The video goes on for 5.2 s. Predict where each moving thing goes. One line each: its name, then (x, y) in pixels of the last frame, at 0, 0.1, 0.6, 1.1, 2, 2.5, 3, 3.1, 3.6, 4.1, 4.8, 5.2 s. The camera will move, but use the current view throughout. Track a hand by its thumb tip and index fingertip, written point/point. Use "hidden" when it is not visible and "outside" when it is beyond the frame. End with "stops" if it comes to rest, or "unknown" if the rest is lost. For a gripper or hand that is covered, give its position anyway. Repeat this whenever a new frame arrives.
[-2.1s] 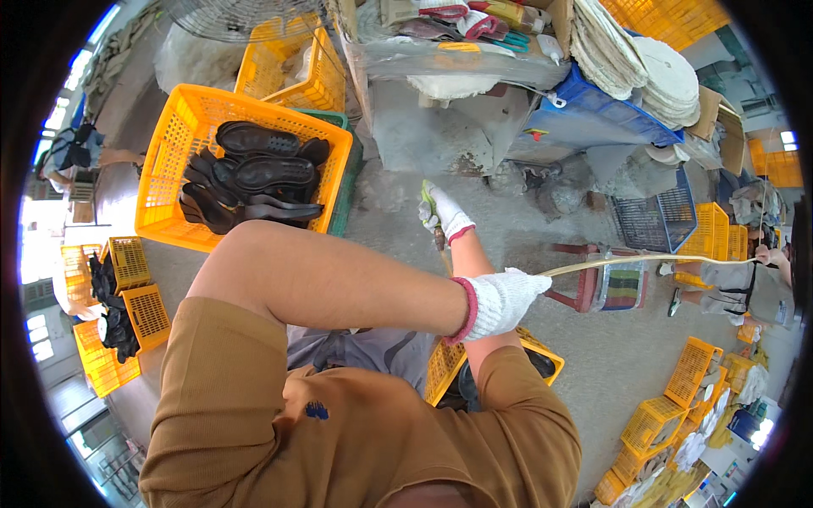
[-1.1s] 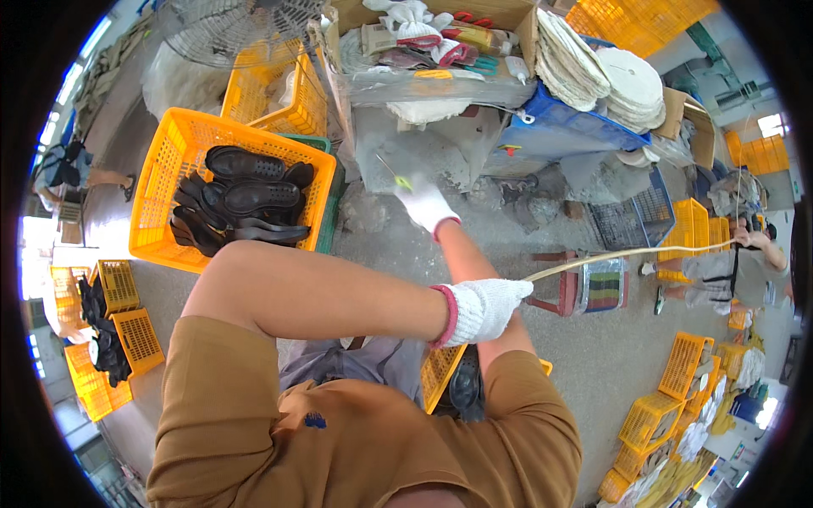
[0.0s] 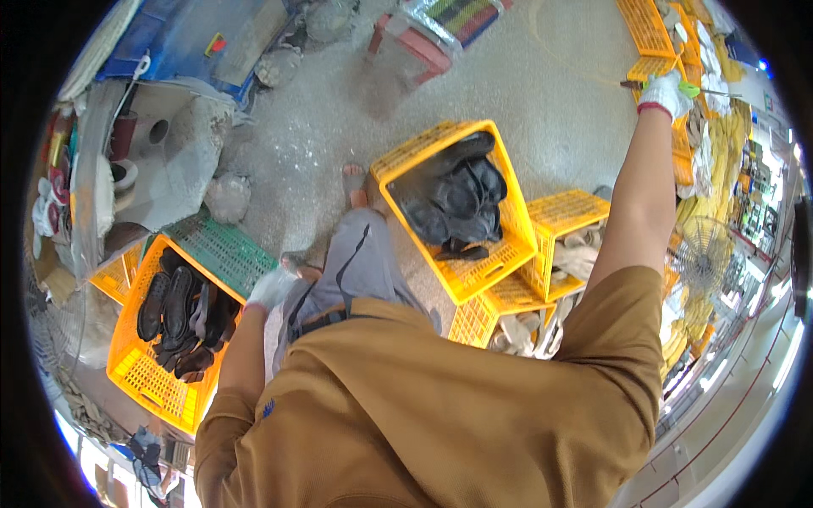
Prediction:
green air blow gun: (673, 88) (645, 48) (563, 15) hidden hidden hidden hidden hidden hidden hidden hidden hidden
black shoe sole: (202, 317) (202, 317) (202, 317) (202, 317) (202, 317) (202, 317) (202, 317) (202, 317) (163, 329) (203, 272) (186, 143) (165, 141)
black shoe sole: hidden hidden hidden hidden hidden hidden hidden hidden hidden (214, 294) (184, 329) (184, 329)
left hand: (293, 279)/(286, 279) (278, 294)/(268, 300) (301, 290)/(299, 285) (373, 294)/(372, 290) (309, 239)/(315, 243) (227, 231)/(224, 228) (206, 278)/(202, 279) (200, 287)/(192, 288) (163, 305)/(158, 315) (180, 292)/(180, 292) (165, 139)/(171, 126) (157, 160)/(157, 159)
right hand: (663, 58)/(662, 67) (625, 43)/(631, 51) (562, 22)/(570, 21) (426, 147)/(435, 157) (411, 170)/(416, 178) (412, 157)/(410, 158) (339, 115)/(344, 117) (334, 109)/(340, 111) (217, 146)/(210, 126) (189, 239)/(190, 229) (208, 169)/(202, 140) (159, 142)/(157, 129)

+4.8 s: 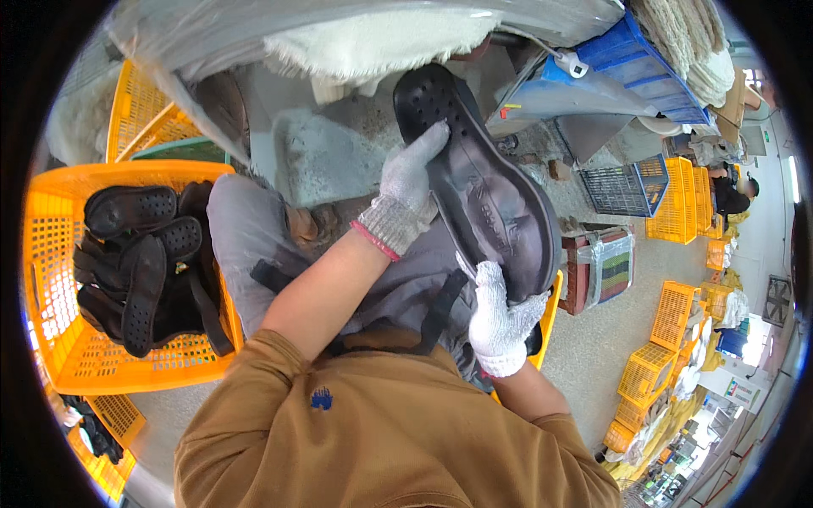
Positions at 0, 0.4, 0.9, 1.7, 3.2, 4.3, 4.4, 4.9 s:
black shoe sole: (480, 184) (391, 117) (462, 117) (388, 130) (393, 141) (444, 145) (444, 145) (384, 92)
left hand: (435, 125)/(453, 125) (356, 109)/(342, 103) (431, 84)/(447, 87) (380, 116)/(406, 119) (359, 105)/(387, 101) (429, 229)/(425, 191) (438, 213)/(420, 175) (404, 110)/(382, 114)
right hand: (480, 253)/(510, 218) (424, 115)/(437, 101) (466, 147)/(519, 98) (418, 199)/(410, 177) (347, 185)/(365, 146) (486, 235)/(494, 217) (461, 253)/(483, 227) (453, 282)/(466, 260)

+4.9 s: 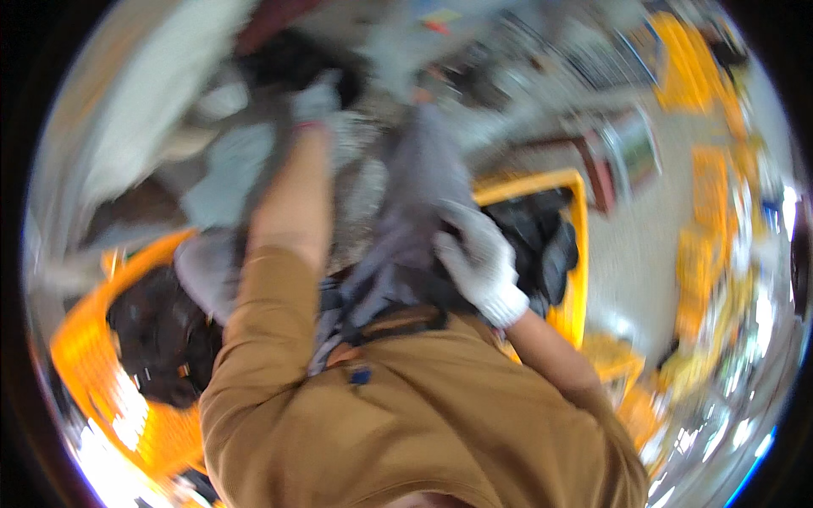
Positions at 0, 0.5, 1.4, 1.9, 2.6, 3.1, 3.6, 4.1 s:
black shoe sole: (302, 66) (382, 229) (314, 137) (304, 104) (283, 142) (291, 162) (281, 136) (363, 160)
left hand: (332, 73)/(316, 85) (345, 229)/(335, 189) (308, 119)/(312, 109) (303, 96)/(293, 100) (232, 101)/(268, 86) (222, 99)/(265, 69) (257, 115)/(273, 98) (266, 116)/(306, 105)
right hand: (444, 239)/(449, 209) (447, 159)/(449, 122) (299, 75)/(309, 64) (316, 43)/(342, 28) (300, 174)/(282, 138) (227, 206)/(233, 144) (228, 172)/(244, 139) (442, 233)/(432, 161)

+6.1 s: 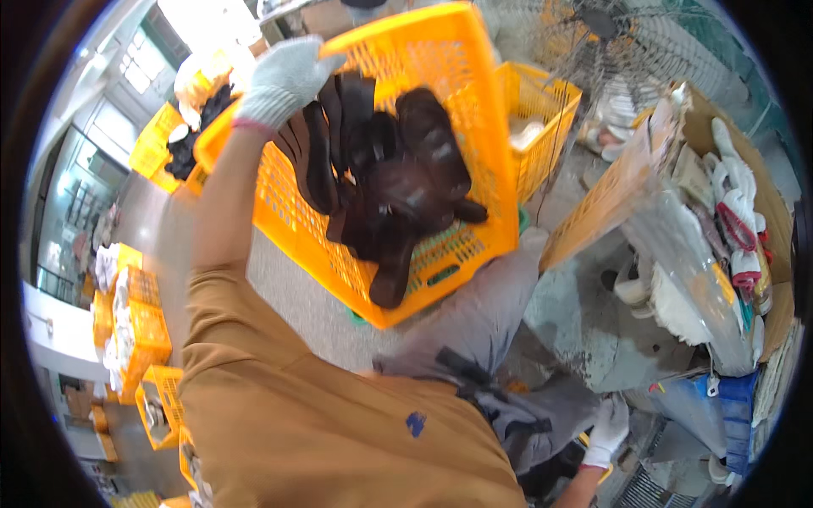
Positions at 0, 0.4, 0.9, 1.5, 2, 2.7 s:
orange plastic crate of black soles: (375, 165) (376, 203) (379, 195) stops
black shoe sole: hidden (339, 223) (339, 223) (379, 184) (572, 387) (600, 350)
left hand: (339, 60)/(321, 51) (347, 70)/(319, 66) (450, 253)/(429, 228) (406, 172)/(405, 183) (580, 349)/(589, 349) (604, 352)/(604, 346)
right hand: (608, 408)/(613, 401) (574, 403)/(583, 395) (539, 360)/(548, 349) (433, 263)/(461, 240) (566, 441)/(587, 429) (641, 345)/(644, 343)

